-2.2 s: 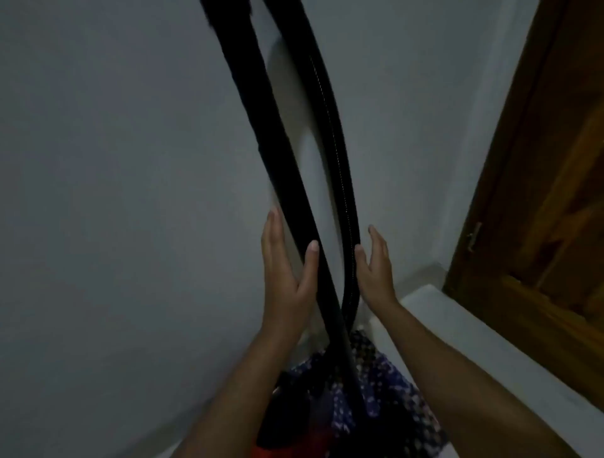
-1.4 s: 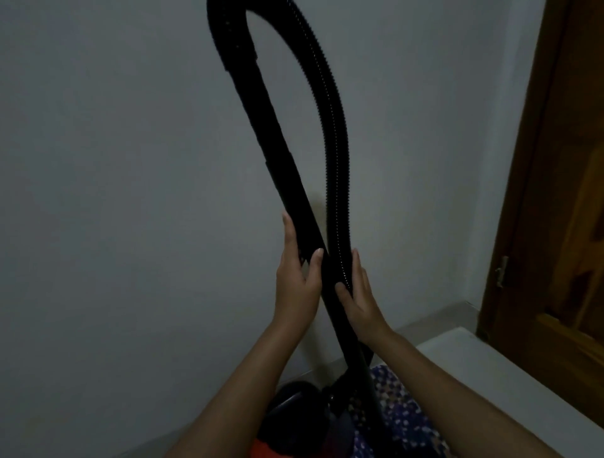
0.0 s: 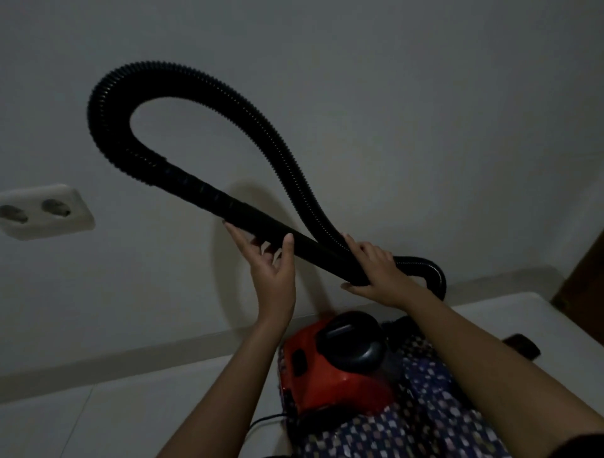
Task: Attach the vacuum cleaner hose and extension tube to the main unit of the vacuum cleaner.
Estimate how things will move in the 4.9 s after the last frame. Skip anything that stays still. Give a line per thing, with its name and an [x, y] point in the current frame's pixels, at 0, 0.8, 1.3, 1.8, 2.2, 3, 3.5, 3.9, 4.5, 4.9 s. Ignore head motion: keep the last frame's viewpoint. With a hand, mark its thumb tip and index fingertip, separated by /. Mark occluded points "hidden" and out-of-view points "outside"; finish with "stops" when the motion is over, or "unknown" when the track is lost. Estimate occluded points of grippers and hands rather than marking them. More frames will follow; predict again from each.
black vacuum wand with hose and floor nozzle: [326, 259] [346, 254] [320, 177] outside hidden outside outside outside outside outside
red vacuum cleaner canister: [338, 373] [342, 372] [296, 432] outside outside outside outside outside outside outside
left hand: [289, 235]/[226, 218] [352, 340]/[364, 311] [320, 361]/[350, 323] outside outside outside outside outside outside outside
right hand: [339, 282]/[347, 230] [356, 272]/[357, 221] [327, 204]/[345, 131] unknown

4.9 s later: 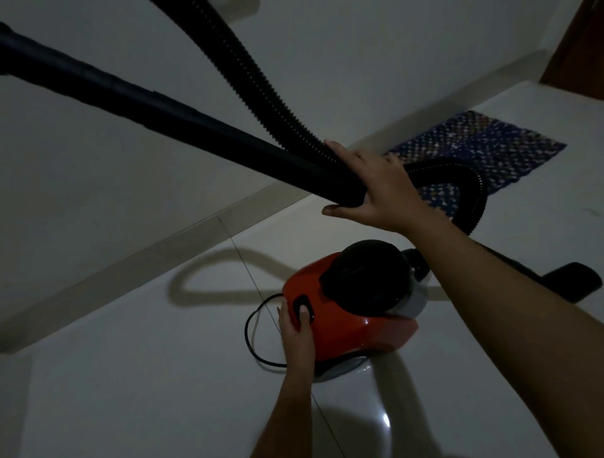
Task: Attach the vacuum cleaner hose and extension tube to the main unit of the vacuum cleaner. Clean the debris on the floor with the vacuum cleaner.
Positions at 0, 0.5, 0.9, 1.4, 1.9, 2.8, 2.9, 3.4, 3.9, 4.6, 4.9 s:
black vacuum wand with hose and floor nozzle: [326, 183] [325, 193] [331, 205] [352, 239] [517, 258] outside outside outside outside outside outside
left hand: [304, 301]/[286, 293] [303, 216]/[265, 171] [300, 209]/[305, 174] [347, 242]/[345, 229] [536, 325]/[499, 294] outside outside outside outside outside outside
right hand: [325, 205]/[331, 137] [323, 221]/[328, 152] [334, 232]/[327, 162] [364, 246]/[353, 201] [471, 258]/[483, 265] [589, 176]/[599, 166] [586, 168]/outside outside outside outside outside

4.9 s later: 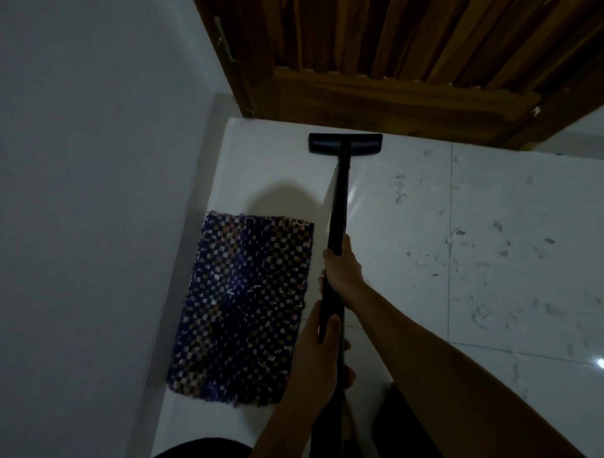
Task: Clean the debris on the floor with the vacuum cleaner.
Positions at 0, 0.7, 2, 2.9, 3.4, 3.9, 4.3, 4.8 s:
black vacuum wand with hose and floor nozzle: [335, 247] [422, 239] [470, 323] outside outside outside outside outside
left hand: [337, 312]/[340, 294] [439, 303]/[444, 285] [508, 425]/[479, 383] outside outside outside outside outside
right hand: [327, 250]/[336, 232] [403, 242]/[411, 223] [448, 318]/[457, 290] outside/[491, 413] outside outside outside outside

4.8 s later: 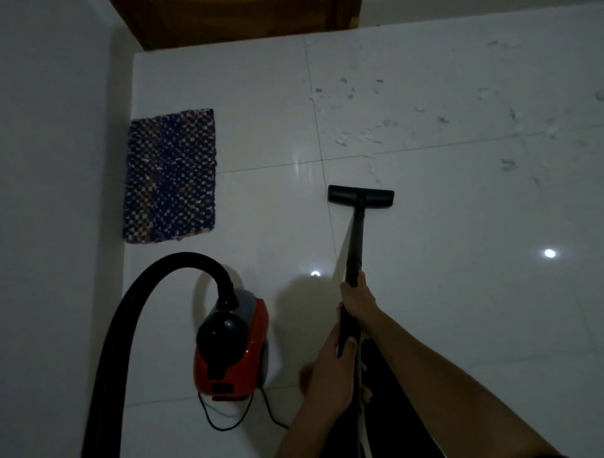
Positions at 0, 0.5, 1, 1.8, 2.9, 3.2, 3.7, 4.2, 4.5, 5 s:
black vacuum wand with hose and floor nozzle: [352, 280] [362, 232] [335, 175] [293, 81] [342, 25] [360, 30] [363, 45] [336, 56] [344, 72] [359, 79]
left hand: [355, 334]/[355, 313] [368, 271]/[371, 258] [344, 202]/[340, 195] [295, 88]/[293, 84] [348, 26]/[344, 29] [366, 32]/[361, 37] [367, 48]/[362, 49] [343, 63]/[343, 50] [350, 79]/[346, 79] [360, 91]/[357, 92]
right hand: [343, 286]/[354, 269] [352, 239]/[365, 222] [327, 187]/[339, 170] [289, 98]/[301, 89] [336, 43]/[343, 35] [354, 47]/[362, 41] [355, 63]/[363, 60] [331, 76]/[340, 70] [339, 88]/[346, 83] [353, 93]/[361, 90]

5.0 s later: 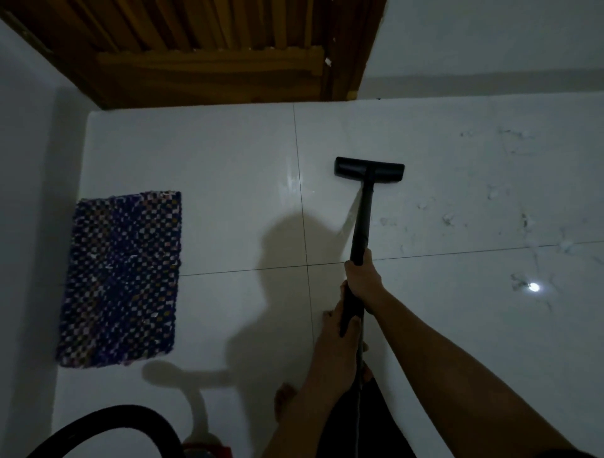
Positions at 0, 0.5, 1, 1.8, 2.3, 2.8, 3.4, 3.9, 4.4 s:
black vacuum wand with hose and floor nozzle: [357, 259] [346, 309] [385, 354] outside outside outside [444, 443] [431, 348] [441, 256]
left hand: [358, 315]/[353, 295] [350, 385]/[345, 353] [407, 448]/[387, 405] outside outside outside outside [445, 425]/[435, 396] [456, 307]/[449, 290]
right hand: [348, 264]/[358, 249] [335, 310]/[348, 288] [371, 352]/[380, 324] [393, 447]/[407, 411] outside outside [421, 437]/[433, 399] [412, 348]/[422, 322] [423, 261]/[434, 241]

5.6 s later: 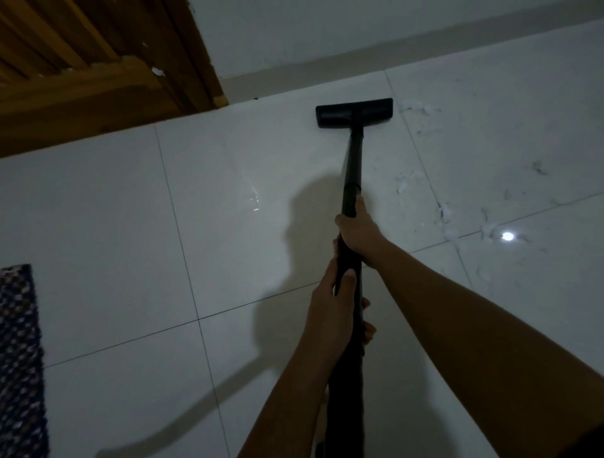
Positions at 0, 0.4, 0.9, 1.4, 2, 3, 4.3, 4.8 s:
black vacuum wand with hose and floor nozzle: [349, 215] [369, 240] [362, 319] [364, 417] outside outside outside [460, 417]
left hand: [353, 268]/[353, 248] [373, 301]/[371, 278] [365, 412]/[362, 370] outside outside outside outside outside
right hand: [339, 216]/[358, 191] [357, 241]/[378, 216] [348, 314]/[369, 283] [347, 398]/[372, 358] outside/[382, 425] outside outside [429, 404]/[452, 364]

